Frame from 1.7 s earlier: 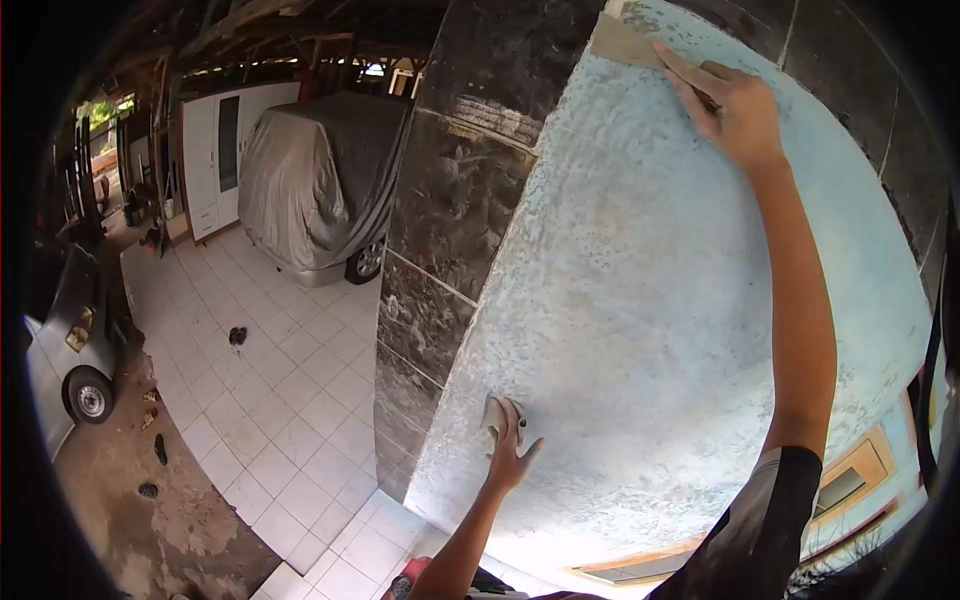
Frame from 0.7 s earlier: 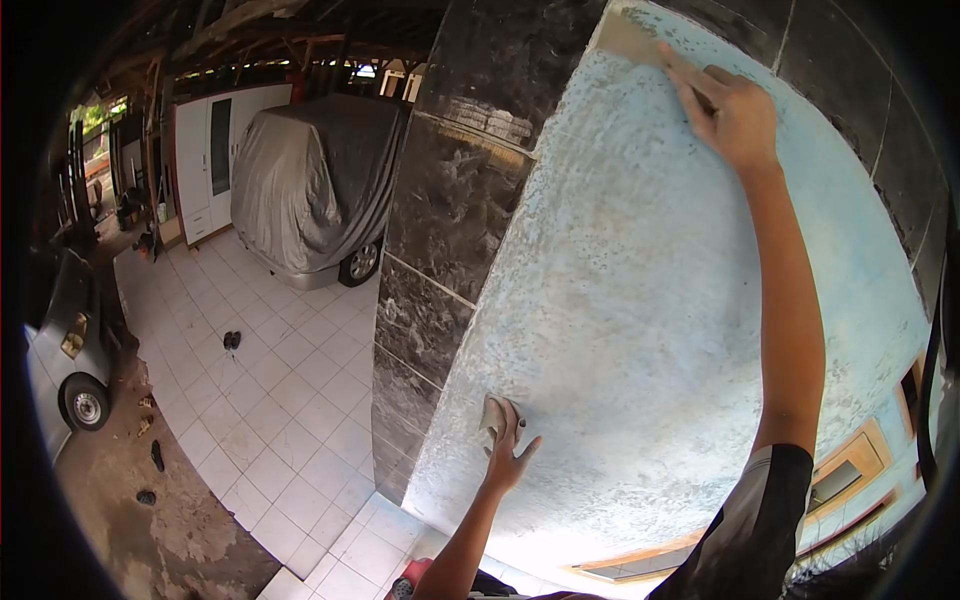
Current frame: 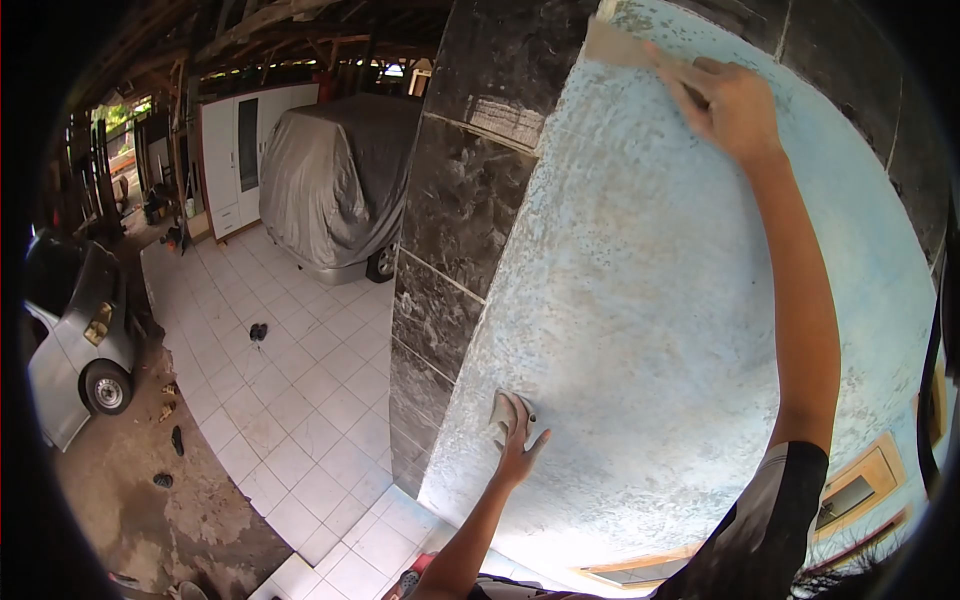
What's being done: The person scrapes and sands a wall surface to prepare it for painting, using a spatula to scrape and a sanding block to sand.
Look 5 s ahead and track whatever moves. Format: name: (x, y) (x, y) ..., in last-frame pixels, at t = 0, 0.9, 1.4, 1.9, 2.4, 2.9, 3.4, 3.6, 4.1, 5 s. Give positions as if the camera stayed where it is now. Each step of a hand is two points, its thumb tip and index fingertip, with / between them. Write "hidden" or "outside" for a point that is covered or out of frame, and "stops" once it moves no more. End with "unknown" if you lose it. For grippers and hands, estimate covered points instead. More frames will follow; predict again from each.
metal scraper spatula: (642, 55) (649, 63) (645, 58) (638, 57) (638, 59) (639, 61) (629, 71) (611, 100) (654, 89) (605, 85)
folded sandpaper pad: (510, 414) (512, 412) (531, 420) (531, 419) (529, 419) (506, 408) (449, 181) stops
left hand: (551, 432)/(513, 395) (540, 422)/(513, 396) (588, 433)/(523, 402) (588, 433)/(522, 403) (585, 432)/(519, 407) (533, 409)/(504, 390) (490, 184)/(454, 155) (490, 188)/(453, 159) unknown
right hand: (669, 75)/(647, 49) (683, 76)/(663, 40) (677, 76)/(658, 38) (675, 85)/(657, 48) (669, 87)/(650, 52) (663, 90)/(636, 56) (651, 106)/(622, 73) (646, 118)/(613, 88) (679, 103)/(669, 77) (635, 96)/(630, 102)

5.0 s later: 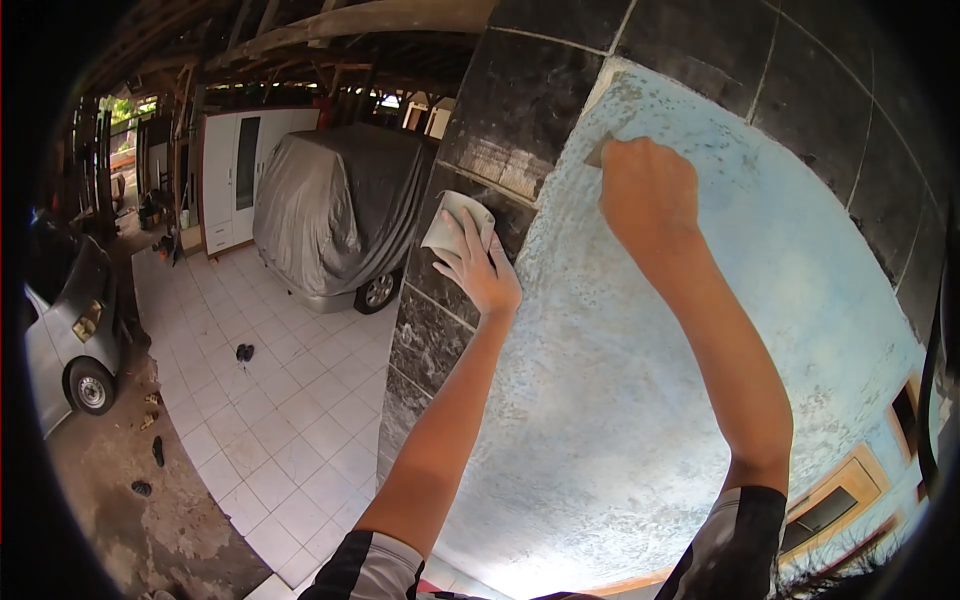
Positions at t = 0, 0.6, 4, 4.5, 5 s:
folded sandpaper pad: (458, 226) (455, 226) hidden (531, 357) (530, 356)

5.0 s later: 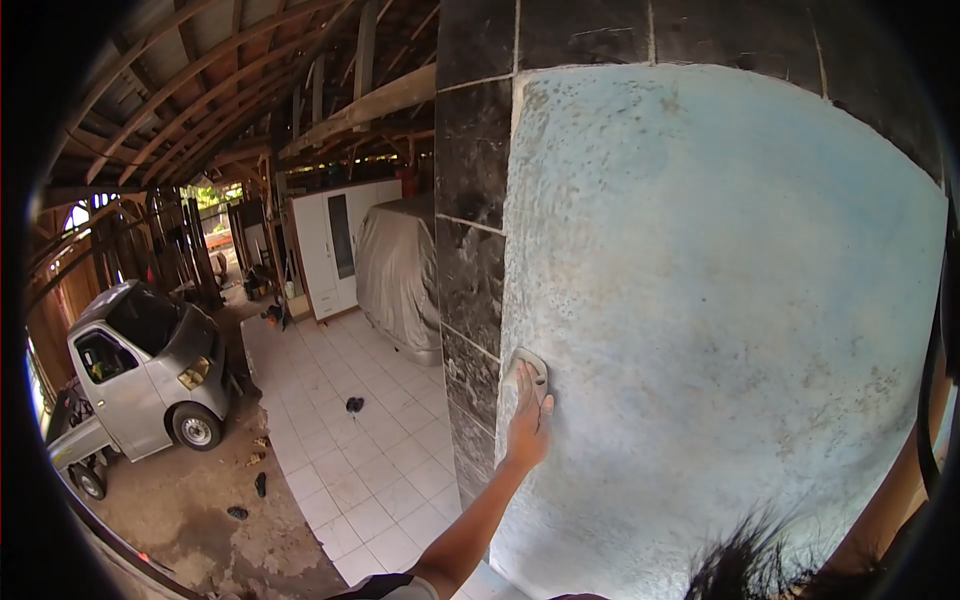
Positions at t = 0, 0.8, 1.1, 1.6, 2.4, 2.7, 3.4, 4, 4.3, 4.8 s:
metal scraper spatula: hidden (737, 517) (772, 558) (818, 532) (817, 539) (807, 544) stops
folded sandpaper pad: (529, 375) (528, 375) (525, 377) (543, 403) stops

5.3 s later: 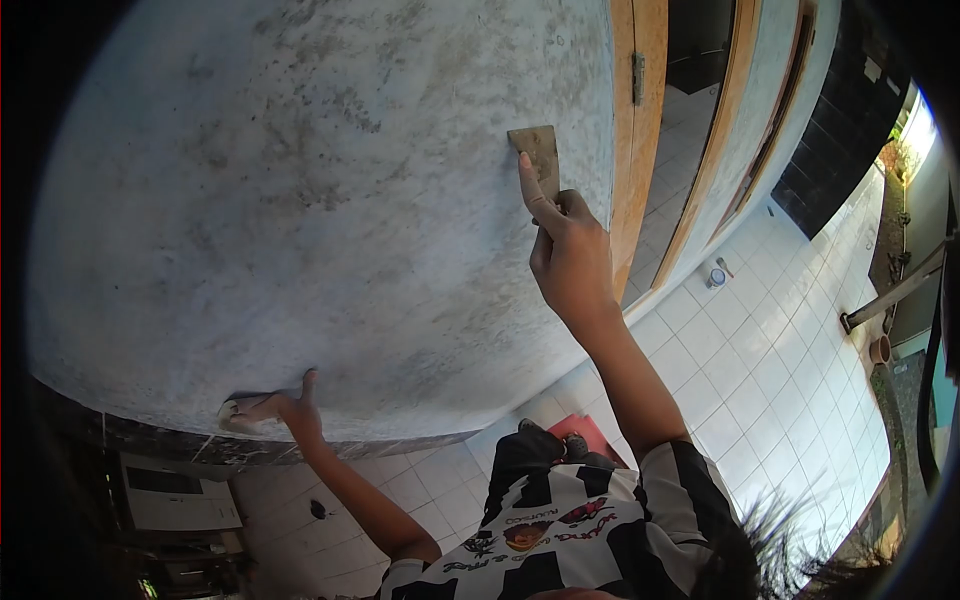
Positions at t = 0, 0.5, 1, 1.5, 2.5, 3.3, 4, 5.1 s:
metal scraper spatula: (542, 171) (541, 174) (543, 171) (546, 168) (550, 176) (545, 183) (542, 176) (524, 162)
left hand: (311, 370)/(280, 370) (310, 369)/(277, 370) (310, 368)/(281, 369) (309, 367)/(279, 368) (310, 368)/(279, 365) (311, 367)/(278, 366) (311, 366)/(280, 367) (328, 370)/(300, 375)
right hand: (546, 232)/(520, 165) (549, 234)/(521, 169) (552, 231)/(523, 167) (552, 226)/(525, 161) (557, 228)/(531, 165) (554, 227)/(526, 166) (548, 229)/(523, 170) (528, 221)/(506, 158)

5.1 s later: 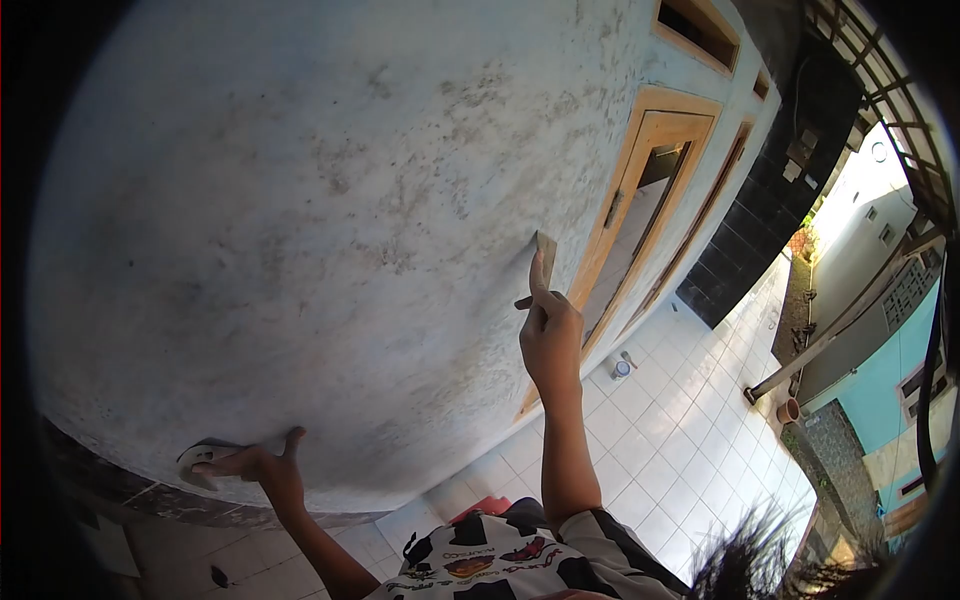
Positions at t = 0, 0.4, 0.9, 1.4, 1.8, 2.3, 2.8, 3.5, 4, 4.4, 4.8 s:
metal scraper spatula: (542, 267) (528, 286) (543, 274) (535, 271) (538, 272) (539, 267) (536, 269) (532, 269) (540, 262) (532, 270) (541, 262)
right hand: (535, 312)/(530, 262) (535, 320)/(525, 273) (535, 315)/(534, 268) (534, 313)/(531, 255) (532, 319)/(540, 263) (527, 317)/(542, 261) (523, 328)/(540, 270) (524, 323)/(538, 267) (530, 317)/(542, 264) stops

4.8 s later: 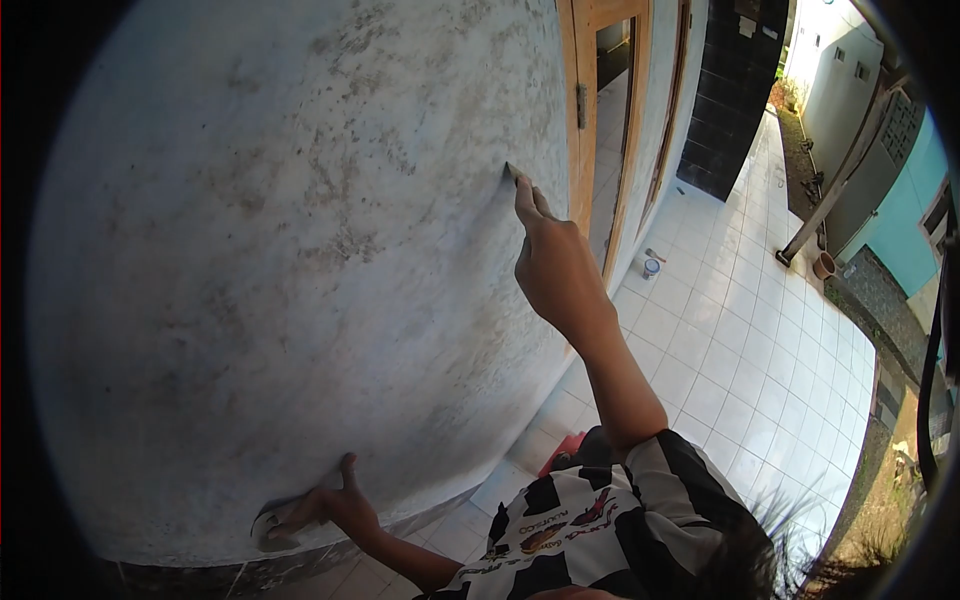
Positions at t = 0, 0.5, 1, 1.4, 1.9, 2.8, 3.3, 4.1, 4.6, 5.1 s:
metal scraper spatula: (522, 187) (529, 182) (520, 207) (527, 189) (593, 244) (638, 319) (575, 299) (474, 333) stops
folded sandpaper pad: (281, 525) (279, 524) (281, 523) (280, 525) (341, 449) (306, 311) (307, 489) (301, 496) stops
left hand: (347, 457)/(327, 469) (348, 454)/(322, 466) (345, 459)/(317, 470) (336, 460)/(307, 472) (379, 439)/(333, 428) (364, 304)/(315, 269) (352, 439)/(286, 481) (376, 427)/(345, 444) (378, 429)/(359, 447) (380, 429)/(361, 450)
right hand: (537, 254)/(527, 185) (534, 248)/(528, 178) (531, 258)/(516, 191) (538, 240)/(524, 173) (596, 269)/(591, 231) (639, 336)/(641, 317) (586, 320)/(576, 299) (480, 344)/(494, 374) stops

